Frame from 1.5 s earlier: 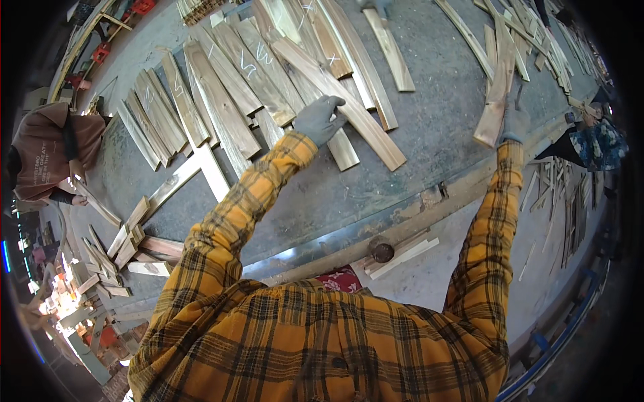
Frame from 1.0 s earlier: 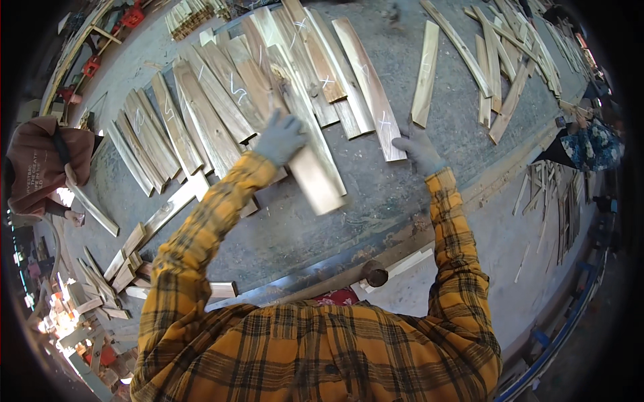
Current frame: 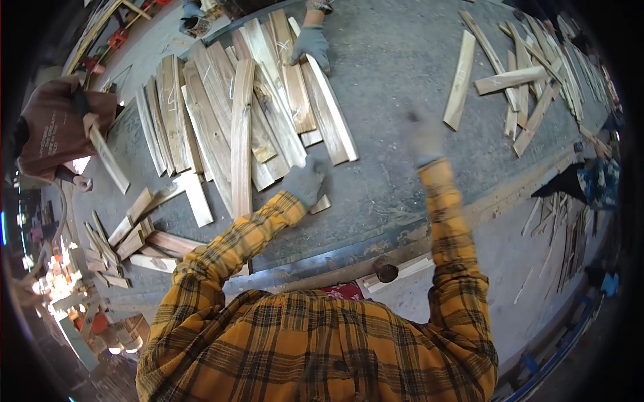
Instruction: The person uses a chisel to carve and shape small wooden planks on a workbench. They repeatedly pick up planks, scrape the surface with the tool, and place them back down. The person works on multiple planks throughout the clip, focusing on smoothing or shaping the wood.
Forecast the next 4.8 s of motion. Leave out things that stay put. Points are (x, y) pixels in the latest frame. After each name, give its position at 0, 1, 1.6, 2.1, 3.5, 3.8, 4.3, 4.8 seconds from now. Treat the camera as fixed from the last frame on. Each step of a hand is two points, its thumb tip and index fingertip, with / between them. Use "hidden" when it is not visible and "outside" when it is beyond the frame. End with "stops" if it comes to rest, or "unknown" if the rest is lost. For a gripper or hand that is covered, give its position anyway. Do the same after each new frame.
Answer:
thin metal chisel: (414, 119) (339, 225) (299, 232) (295, 230) (303, 221) (357, 180) (344, 154) (343, 150)
pale knotted wooden plank: (283, 131) (291, 220) (283, 228) (282, 225) (274, 233) (274, 228) (272, 226) (268, 229)
left hand: (322, 185)/(316, 176) (289, 233)/(320, 226) (270, 229)/(301, 233) (268, 228)/(297, 234) (254, 257)/(272, 259) (242, 258)/(258, 268) (234, 257)/(247, 270) (230, 256)/(244, 271)
right hand: (401, 120)/(406, 119) (344, 233)/(336, 215) (319, 248)/(304, 233) (314, 247)/(301, 234) (297, 225)/(296, 226) (353, 187)/(355, 174) (352, 164)/(342, 149) (351, 161)/(340, 146)

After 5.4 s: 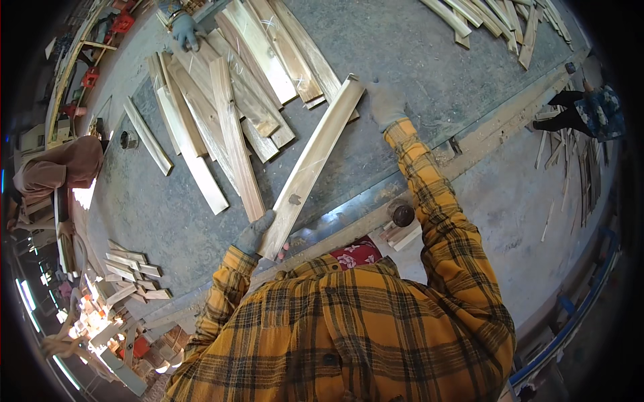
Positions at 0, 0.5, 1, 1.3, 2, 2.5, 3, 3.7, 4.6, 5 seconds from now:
thin metal chisel: (362, 84) (357, 83) (363, 79) (364, 80) (474, 53) (403, 203) (392, 222) (299, 208) (292, 205) (292, 209)
pale knotted wooden plank: (311, 166) (308, 166) (309, 164) (308, 164) (444, 37) (474, 9) stops
olive grained wooden plank: (312, 55) (312, 55) (312, 55) (312, 55) (262, 94) (244, 125) (261, 165) (297, 195) stops
left hand: (269, 210)/(286, 226) (269, 210)/(287, 226) (269, 210)/(287, 227) (270, 210)/(287, 227) (325, 140)/(289, 119) (276, 157)/(241, 152) (273, 237)/(267, 208) (287, 267)/(289, 238) (281, 267)/(285, 240) (280, 267)/(284, 242)
right hand: (375, 93)/(360, 82) (376, 96)/(357, 85) (379, 92)/(366, 81) (378, 94)/(365, 80) (470, 35)/(463, 42) (418, 205)/(415, 199) (402, 234)/(403, 233) (323, 221)/(313, 208) (321, 218)/(306, 204) (317, 223)/(303, 208)

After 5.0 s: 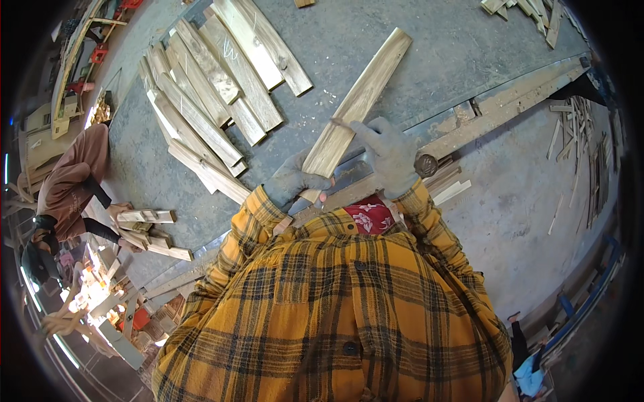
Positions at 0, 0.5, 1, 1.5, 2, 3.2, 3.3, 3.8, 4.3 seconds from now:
thin metal chisel: (343, 125) (388, 74) (386, 72) (386, 76) (394, 71) (405, 98) (400, 98) (372, 98) (339, 100)
pinkish grained wooden plank: (206, 171) (206, 171) (206, 171) (206, 171) (206, 171) (206, 171) (206, 171) (171, 157) (265, 109)
olive grained wooden plank: (357, 102) (326, 119) (327, 120) (328, 119) (329, 118) (410, 44) (461, 4) outside outside
wooden plank with dark knot: (277, 48) (277, 48) (277, 48) (277, 48) (277, 48) (277, 48) (277, 48) (279, 30) (280, 57)
left hand: (327, 182)/(330, 162) (281, 175)/(293, 180) (281, 177)/(291, 179) (281, 178)/(293, 181) (279, 178)/(292, 182) (355, 130)/(319, 98) (320, 128)/(277, 105) (236, 183)/(208, 188) (288, 178)/(264, 140)
right hand: (366, 141)/(355, 123) (398, 87)/(393, 77) (404, 87)/(395, 75) (402, 88)/(394, 77) (409, 87)/(398, 74) (399, 81)/(403, 76) (459, 33)/(459, 34) (324, 85)/(345, 60) (353, 111)/(345, 92)

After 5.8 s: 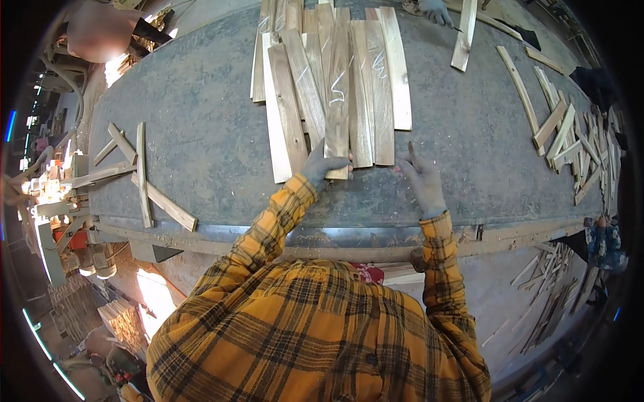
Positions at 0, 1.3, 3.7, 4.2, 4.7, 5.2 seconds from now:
thin metal chisel: (412, 154) hidden (411, 230) (406, 195) (399, 158) hidden
wooden plank chalked 5: (338, 95) (385, 115) (339, 198) (484, 183) (541, 150) (541, 150)
wooden plank with chalk slash: hidden hidden (359, 104) (359, 104) (345, 97) (338, 144)
left hand: (347, 161)/(338, 137) (348, 196)/(347, 167) (264, 232)/(269, 200) (395, 194)/(380, 164) (348, 165)/(334, 154) (326, 171)/(350, 181)
right hand: (402, 164)/(402, 157) (394, 166)/(394, 154) (409, 242)/(408, 234) (482, 197)/(487, 193) (387, 162)/(390, 156) (339, 193)/(354, 176)

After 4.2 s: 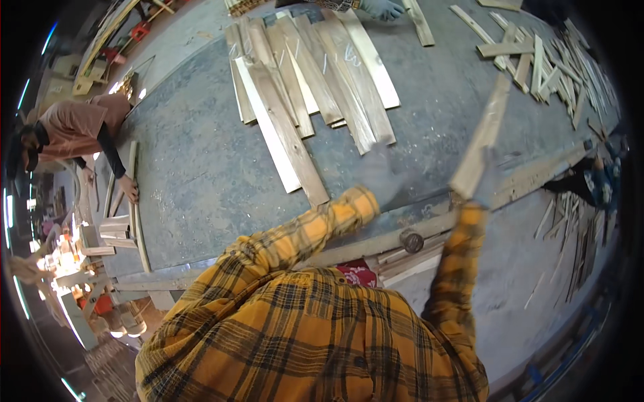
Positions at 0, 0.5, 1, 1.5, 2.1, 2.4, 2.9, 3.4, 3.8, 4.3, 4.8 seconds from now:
thin metal chisel: (414, 165) (398, 134) hidden hidden (369, 169) (319, 198) hidden hidden hidden (319, 200) (273, 208)
wooden plank chalked 5: (481, 136) (522, 88) stops
wooden plank with chalk slash: (345, 98) (332, 95) (338, 137) (446, 120) (495, 81) stops
wooden plank chalked 3: (362, 82) (362, 82) (362, 82) (362, 82) (338, 115) (330, 130) (337, 144) (484, 64) (481, 52) stops
brown knotted wooden plank: (287, 133) (287, 133) (287, 133) (287, 133) (287, 133) (287, 133) (287, 133) (288, 128) (258, 102) (258, 130) (255, 129)
yellowish plank with chalk slash: hidden hidden hidden hidden hidden hidden (303, 87) (303, 87) (299, 85) (281, 145) (276, 152)
left hand: (404, 167)/(383, 145) (353, 156)/(338, 150) (335, 164)/(360, 169) (386, 138)/(362, 123) (319, 138)/(346, 143) (292, 155)/(333, 161) (337, 222)/(305, 177) (320, 166)/(295, 135) (277, 148)/(255, 139) (274, 163)/(287, 154) (265, 169)/(279, 160)
right hand: (484, 147)/(487, 143) (388, 140)/(389, 135) (353, 181)/(362, 161) (456, 156)/(450, 143) (383, 180)/(378, 167) (340, 213)/(331, 200) (337, 191)/(342, 179) (454, 95)/(466, 89) (327, 140)/(346, 119) (302, 213)/(307, 193) (300, 222)/(282, 211)

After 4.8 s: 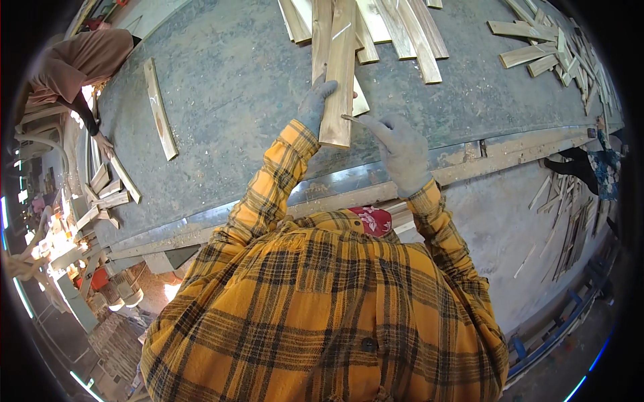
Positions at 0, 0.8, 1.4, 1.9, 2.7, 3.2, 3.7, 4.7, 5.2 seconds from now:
thin metal chisel: (352, 119) (370, 137) (386, 105) (341, 132) (326, 133) (317, 143) (353, 146) hidden hidden
brown knotted wooden plank: (321, 42) (320, 40) (321, 51) (321, 56) (319, 55) (317, 52) (314, 36) (311, 41) (315, 62)
yellowish plank with chalk slash: (340, 68) (334, 64) (358, 76) (348, 82) (337, 86) (331, 88) (328, 88) (349, 77) (490, 27)
left hand: (334, 82)/(340, 78) (333, 85)/(340, 92) (348, 110)/(351, 105) (335, 87)/(355, 92) (325, 91)/(348, 95) (319, 92)/(344, 100) (316, 101)/(343, 104) (346, 93)/(366, 85) (320, 100)/(316, 91)
right hand: (381, 135)/(366, 121) (377, 135)/(367, 131) (379, 119)/(374, 118) (360, 146)/(354, 131) (350, 150)/(338, 135) (338, 157)/(327, 142) (347, 150)/(344, 148) (355, 157)/(352, 142) (456, 55)/(452, 47)

